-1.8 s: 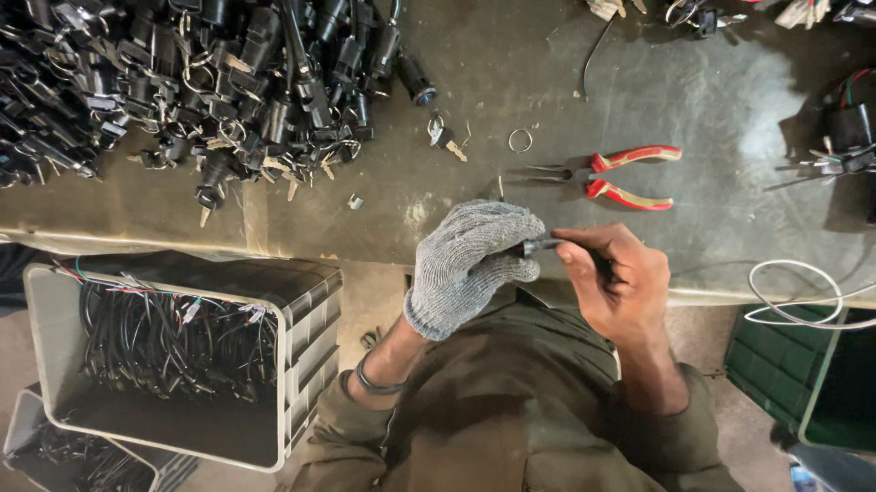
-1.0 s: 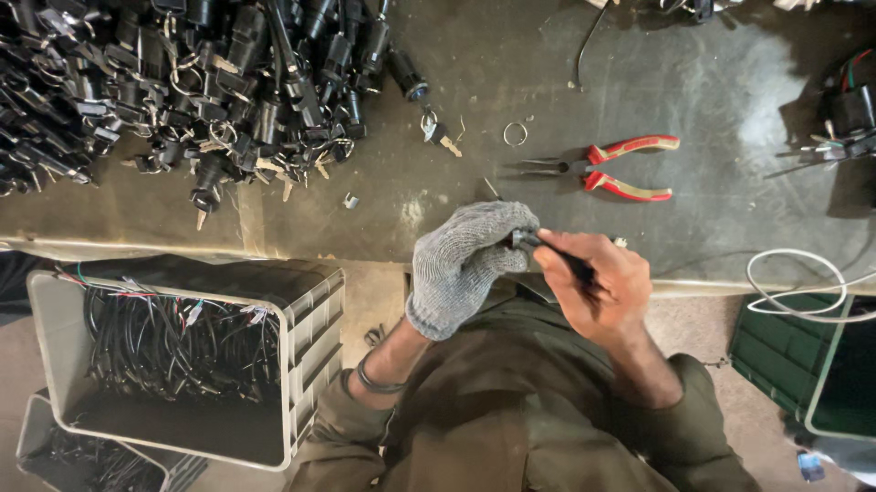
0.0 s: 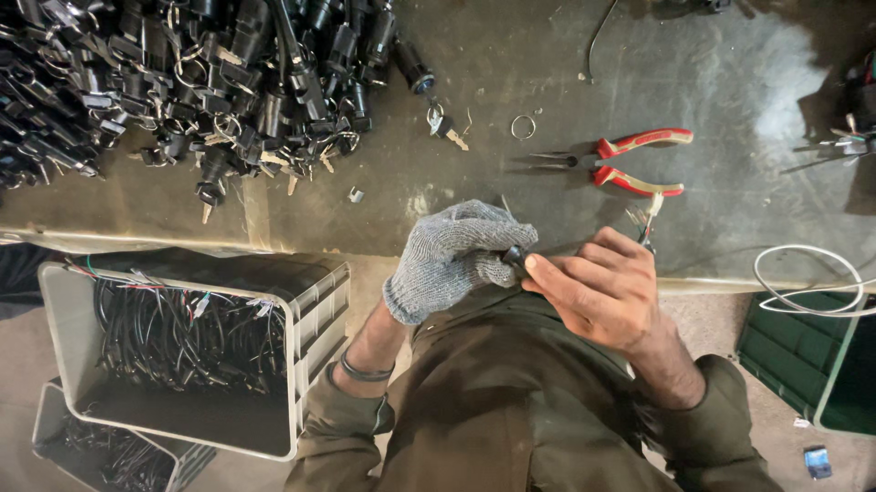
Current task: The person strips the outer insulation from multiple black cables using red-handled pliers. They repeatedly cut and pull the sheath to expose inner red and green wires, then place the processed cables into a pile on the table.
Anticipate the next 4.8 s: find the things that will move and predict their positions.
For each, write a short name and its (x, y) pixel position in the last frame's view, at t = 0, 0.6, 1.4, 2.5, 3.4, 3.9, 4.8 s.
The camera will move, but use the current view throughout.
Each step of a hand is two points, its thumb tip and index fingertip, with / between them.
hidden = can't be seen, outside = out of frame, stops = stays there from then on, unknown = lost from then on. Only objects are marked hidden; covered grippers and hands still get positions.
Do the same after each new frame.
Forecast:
black ignition switch with cable: (516, 257) (514, 258) (501, 254) (587, 235) (598, 244) (589, 232) (546, 212)
left hand: (515, 280)/(524, 231) (505, 273)/(510, 229) (501, 279)/(505, 226) (581, 257)/(593, 213) (595, 264)/(604, 226) (586, 260)/(595, 221) (543, 211)/(562, 222)
right hand: (527, 278)/(535, 259) (526, 274)/(530, 255) (526, 260)/(519, 256) (607, 239)/(613, 230) (613, 251)/(628, 243) (596, 248)/(610, 231) (695, 191)/(771, 165)

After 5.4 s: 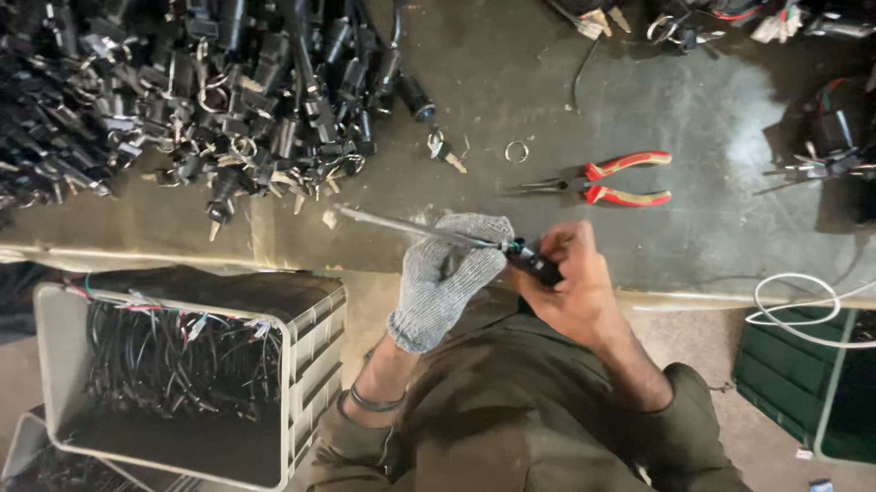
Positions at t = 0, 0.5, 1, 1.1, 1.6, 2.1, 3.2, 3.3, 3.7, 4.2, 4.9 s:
red-handled pliers: (583, 183) (583, 183) (583, 183) (583, 183) (583, 183) (583, 183) (583, 183) (583, 183) (594, 193) (578, 258) (590, 252)
black ignition switch with cable: (517, 251) (548, 252) (533, 245) (537, 247) (537, 239) (555, 230) (563, 203) (558, 194) (542, 216) (587, 241) (586, 251)
left hand: (500, 265)/(500, 241) (530, 286)/(528, 257) (524, 263)/(504, 235) (528, 263)/(515, 240) (534, 256)/(514, 232) (547, 245)/(544, 211) (562, 219)/(563, 196) (551, 209)/(553, 172) (528, 228)/(542, 212) (574, 229)/(578, 202) (603, 267)/(581, 204)
right hand: (513, 271)/(546, 238) (550, 267)/(548, 233) (541, 262)/(534, 227) (541, 260)/(537, 226) (552, 254)/(548, 219) (550, 246)/(540, 233) (578, 221)/(570, 205) (579, 225)/(582, 189) (573, 205)/(610, 173) (589, 243)/(593, 222) (597, 253)/(602, 224)

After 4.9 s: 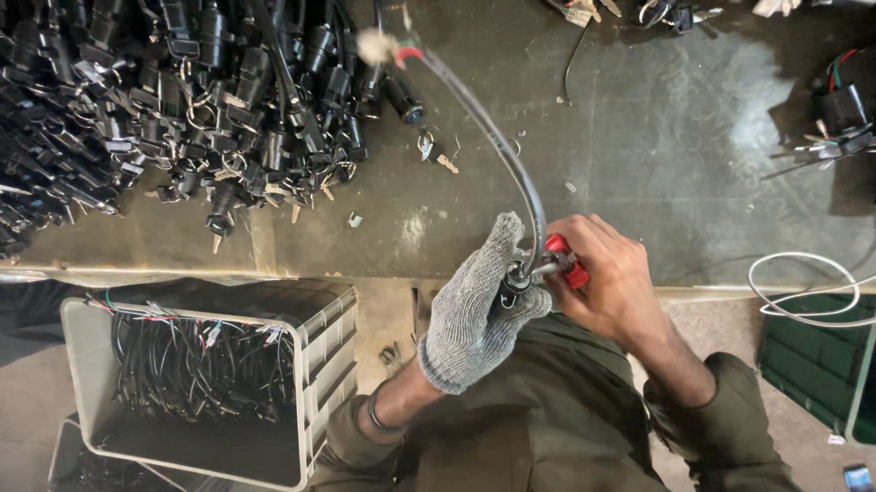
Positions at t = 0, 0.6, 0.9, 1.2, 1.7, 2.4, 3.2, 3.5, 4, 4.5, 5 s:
red-handled pliers: (561, 261) (571, 274) (558, 272) (553, 274) (541, 253) (640, 166) (640, 166) (640, 166) (640, 166) (624, 180) (622, 230)
black ignition switch with cable: (517, 279) (533, 273) (527, 268) (521, 276) (517, 252) hidden hidden hidden hidden hidden hidden
black ignition switch with cable: hidden hidden hidden hidden hidden hidden (618, 178) (554, 166) (554, 199) (515, 212) (567, 240)
black ignition switch with cable: hidden hidden hidden hidden hidden hidden (638, 224) (628, 121) (644, 108) stops
left hand: (544, 297)/(505, 219) (533, 287)/(521, 228) (520, 274)/(517, 216) (536, 304)/(520, 233) (511, 266)/(492, 205) (487, 184)/(461, 119) (634, 182)/(615, 121) (580, 151)/(580, 129) (557, 189)/(562, 156) (542, 223)/(524, 184) (588, 271)/(563, 196)
right hand: (548, 273)/(550, 238) (558, 274)/(581, 265) (543, 279)/(559, 256) (541, 272)/(550, 250) (541, 260)/(550, 243) outside (737, 329)/(707, 329) (759, 250)/(755, 219) (564, 236)/(564, 230) (606, 194)/(633, 148) (602, 240)/(597, 224)

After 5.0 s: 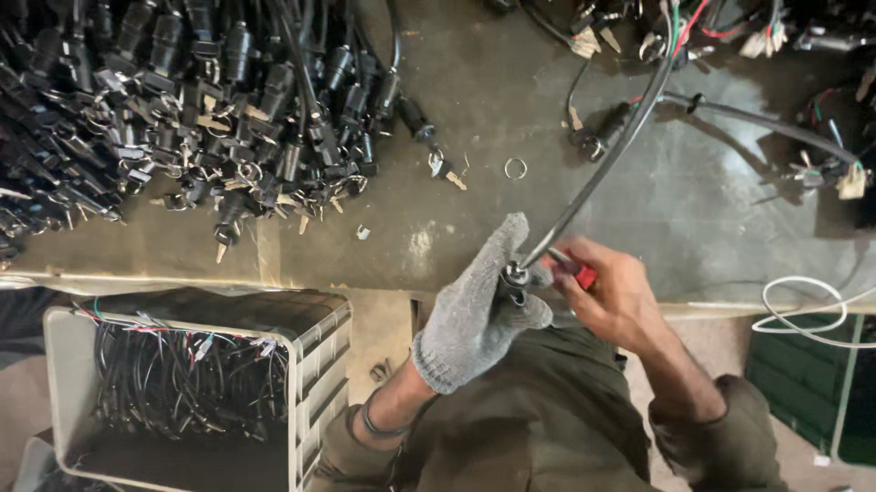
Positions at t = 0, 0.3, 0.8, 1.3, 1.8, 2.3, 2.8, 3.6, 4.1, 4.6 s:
red-handled pliers: (575, 269) (569, 283) (588, 307) (580, 305) (567, 230) (576, 233) stops
black ignition switch with cable: (515, 276) (521, 277) (555, 318) (550, 317) (340, 187) hidden hidden hidden hidden hidden
black ignition switch with cable: (612, 123) (612, 123) (612, 123) (612, 123) (612, 123) (569, 208) (545, 276) (547, 258) (544, 268) (565, 268)
left hand: (540, 315)/(510, 222) (539, 313)/(514, 223) (565, 357)/(567, 268) (554, 353)/(561, 276) (412, 229)/(346, 148) (567, 237)/(557, 161) (536, 315)/(557, 265) (531, 267)/(524, 250) (532, 290)/(523, 266) (529, 288)/(526, 271)
right hand: (564, 274)/(560, 256) (547, 287)/(570, 270) (529, 274)/(549, 271) (539, 288)/(556, 271) (576, 240)/(597, 186) (634, 201)/(633, 202) (601, 276)/(623, 258) (542, 271)/(539, 238) (542, 278)/(545, 240) (583, 271)/(559, 252)

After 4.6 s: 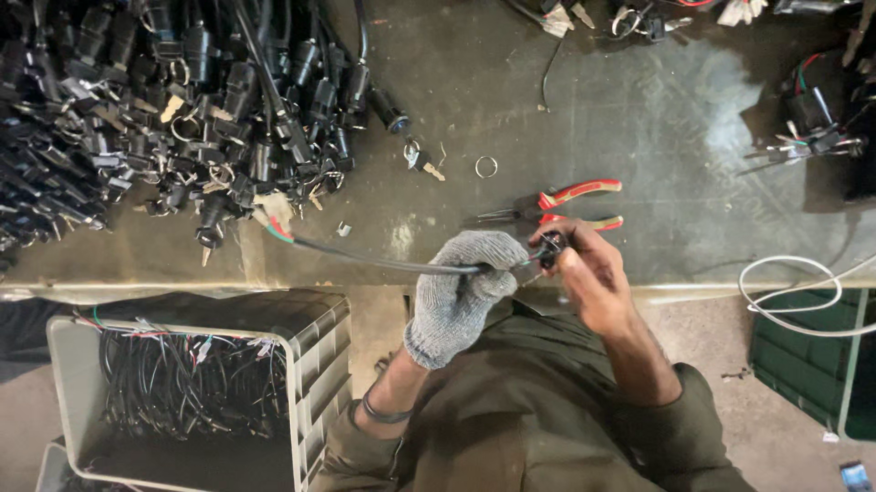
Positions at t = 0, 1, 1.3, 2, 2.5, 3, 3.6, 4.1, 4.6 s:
red-handled pliers: (538, 209) (538, 209) (538, 209) (538, 209) (538, 209) (538, 209) (538, 209) (538, 209) (619, 230)
black ignition switch with cable: (547, 250) (535, 255) (538, 256) (546, 255) (542, 259) (546, 250) (549, 303) (499, 222) (518, 258)
left hand: (506, 272)/(502, 255) (522, 274)/(505, 246) (526, 282)/(507, 248) (530, 260)/(529, 240) (525, 270)/(512, 227) (529, 265)/(531, 227) (527, 326)/(542, 306) (493, 232)/(503, 202) (506, 268)/(534, 250)
right hand: (564, 253)/(540, 235) (547, 260)/(537, 231) (540, 263)/(537, 233) (538, 266)/(537, 233) (535, 271)/(537, 239) (540, 263)/(528, 263) (544, 311)/(504, 289) (518, 266)/(542, 212) (554, 255)/(555, 233)

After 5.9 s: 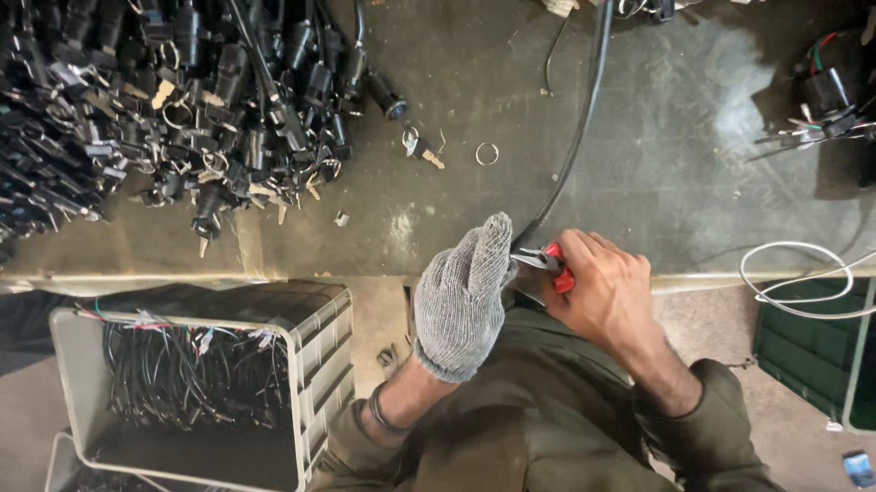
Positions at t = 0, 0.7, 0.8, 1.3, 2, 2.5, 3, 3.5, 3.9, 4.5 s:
red-handled pliers: (552, 264) (558, 280) (560, 276) (561, 183) (568, 172) stops
black ignition switch with cable: (513, 254) (522, 298) (519, 298) (282, 146) hidden hidden hidden hidden hidden hidden
black ignition switch with cable: hidden hidden hidden hidden (620, 59) (472, 139) (440, 221) (511, 296) (565, 286) (560, 238)
black ignition switch with cable: hidden hidden hidden hidden (594, 25) (533, 138) (637, 79) (657, 56) stops
left hand: (503, 271)/(499, 221) (534, 326)/(536, 248) (529, 326)/(532, 247) (326, 175)/(259, 106) (485, 215)/(477, 163) (481, 211)/(441, 148) (471, 231)/(469, 214) (522, 308)/(517, 283) (556, 255)/(578, 234) (533, 229)/(557, 208)
right hand: (545, 275)/(564, 258) (517, 267)/(533, 250) (509, 275)/(530, 255) (544, 185)/(588, 137) (630, 91)/(647, 65) (660, 197)/(654, 162) (829, 136)/(801, 103) (573, 236)/(549, 237) (595, 315)/(571, 297) (568, 255)/(577, 249)

